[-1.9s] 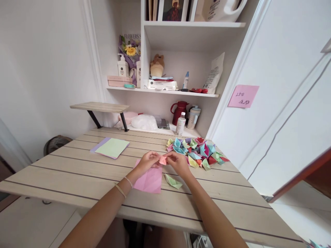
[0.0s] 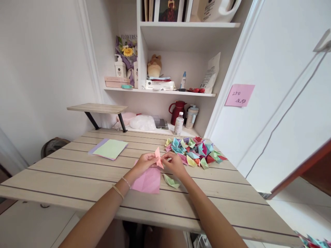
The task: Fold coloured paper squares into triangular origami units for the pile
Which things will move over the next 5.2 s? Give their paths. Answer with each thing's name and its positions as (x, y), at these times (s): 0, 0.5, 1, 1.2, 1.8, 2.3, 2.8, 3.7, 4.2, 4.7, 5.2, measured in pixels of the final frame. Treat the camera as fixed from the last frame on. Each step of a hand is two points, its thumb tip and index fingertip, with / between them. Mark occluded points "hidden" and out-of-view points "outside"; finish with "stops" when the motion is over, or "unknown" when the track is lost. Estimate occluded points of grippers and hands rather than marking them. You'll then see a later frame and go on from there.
peach folded origami piece: (158, 158) (156, 154) (155, 153) (156, 150) (183, 140) hidden hidden hidden hidden hidden hidden
pink paper square: (148, 180) (148, 180) (148, 180) (148, 180) (147, 180) (144, 187) (153, 155) (157, 157) (159, 158) (160, 152) (162, 149)
left hand: (159, 159)/(161, 159) (156, 155)/(157, 156) (155, 155)/(155, 155) (154, 153)/(155, 151) (155, 168)/(151, 162) (155, 173)/(152, 170) (146, 147)/(144, 147) (150, 152)/(149, 152) (155, 157)/(155, 155) (157, 160)/(157, 153) (157, 158)/(155, 151)
right hand: (163, 160)/(162, 162) (159, 163)/(159, 160) (158, 162)/(158, 159) (162, 157)/(160, 156) (188, 147)/(186, 142) (173, 153)/(170, 148) (168, 154)/(167, 144) (168, 154)/(167, 156) (165, 156)/(164, 156) (166, 157)/(164, 153) (167, 155)/(168, 150)

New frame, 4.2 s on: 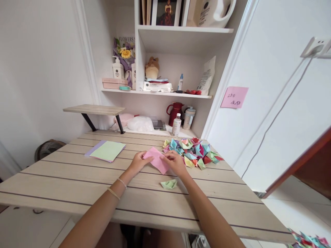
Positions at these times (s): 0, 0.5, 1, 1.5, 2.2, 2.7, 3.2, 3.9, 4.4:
pink paper square: (157, 160) (158, 153) (160, 151) (160, 149) (156, 158) (156, 156) (159, 160) (156, 161) (160, 159)
left hand: (153, 158)/(153, 156) (155, 161)/(155, 155) (155, 159)/(153, 152) (152, 156)/(156, 155) (154, 160)/(156, 153) (157, 163)/(149, 145) (158, 162)/(159, 150) (156, 161)/(157, 152) (157, 164)/(159, 155)
right hand: (163, 157)/(162, 157) (164, 158)/(162, 154) (164, 156)/(166, 151) (163, 157)/(163, 159) (160, 162)/(162, 159) (160, 160)/(160, 154) (159, 160)/(158, 153) (161, 162)/(158, 152) (161, 161)/(156, 157)

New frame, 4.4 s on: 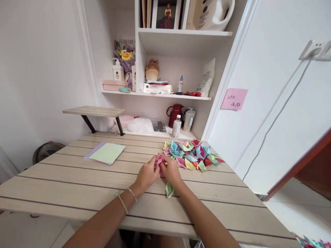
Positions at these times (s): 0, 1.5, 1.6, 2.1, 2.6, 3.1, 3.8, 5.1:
left hand: (158, 167)/(160, 157) (156, 165)/(159, 157) (157, 165)/(159, 156) (158, 169)/(164, 162) (151, 158)/(154, 155) (153, 157)/(152, 156) (153, 158)/(153, 160) (157, 163)/(158, 159)

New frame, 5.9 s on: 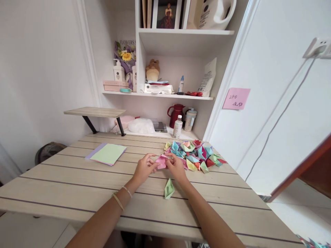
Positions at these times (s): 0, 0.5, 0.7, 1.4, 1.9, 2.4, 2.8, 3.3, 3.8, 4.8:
right hand: (167, 162)/(164, 157) (164, 164)/(161, 160) (165, 162)/(161, 157) (163, 162)/(165, 157) (165, 161)/(161, 157) (166, 159)/(162, 159) (165, 159)/(162, 158) (161, 166)/(159, 156) (161, 167)/(158, 158) (166, 160)/(163, 156)

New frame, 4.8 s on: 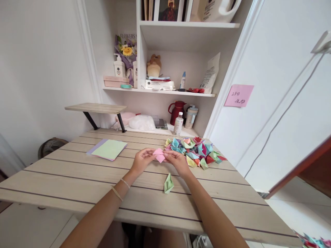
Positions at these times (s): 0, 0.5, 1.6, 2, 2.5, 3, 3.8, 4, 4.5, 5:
pink paper square: (159, 156) (158, 156) (160, 162) (159, 160) (159, 161) (158, 164) (156, 164) (156, 163) (155, 160) (158, 158)
left hand: (157, 157)/(156, 151) (158, 160)/(158, 155) (160, 162)/(160, 161) (159, 159)/(158, 156) (159, 161)/(161, 163) (158, 161)/(159, 163) (158, 159)/(158, 160) (157, 158)/(158, 159) (154, 154)/(154, 154) (159, 159)/(158, 155)
right hand: (166, 156)/(163, 152) (163, 159)/(161, 155) (163, 164)/(159, 159) (165, 160)/(162, 159) (162, 161)/(160, 157) (163, 162)/(162, 163) (160, 163)/(160, 164) (160, 163)/(159, 164) (160, 161)/(160, 162) (162, 160)/(164, 160)

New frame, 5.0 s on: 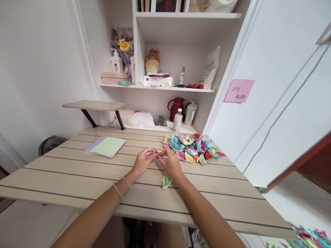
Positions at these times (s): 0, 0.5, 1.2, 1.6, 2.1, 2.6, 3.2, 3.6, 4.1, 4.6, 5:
pink paper square: (156, 154) (158, 153) (155, 153) (155, 154) (157, 153) (157, 155) (155, 151) (154, 153) (178, 137) hidden hidden
light green paper square: (109, 146) (109, 146) (109, 146) (109, 146) (109, 146) (109, 146) (109, 146) (109, 146) (104, 146) (109, 144) (135, 137)
left hand: (156, 155)/(156, 152) (157, 155)/(155, 152) (155, 154)/(154, 152) (154, 152)/(155, 152) (157, 155)/(157, 150) (157, 154)/(159, 152) (151, 149)/(153, 147) (152, 150)/(153, 149) (126, 146)/(120, 140) (119, 148)/(119, 150) (134, 140)/(134, 139)
right hand: (160, 156)/(162, 156) (161, 155)/(158, 158) (160, 156)/(158, 159) (159, 157)/(158, 159) (159, 156)/(157, 155) (160, 156)/(157, 152) (163, 154)/(160, 152) (162, 156)/(159, 154) (182, 142)/(181, 142) unknown

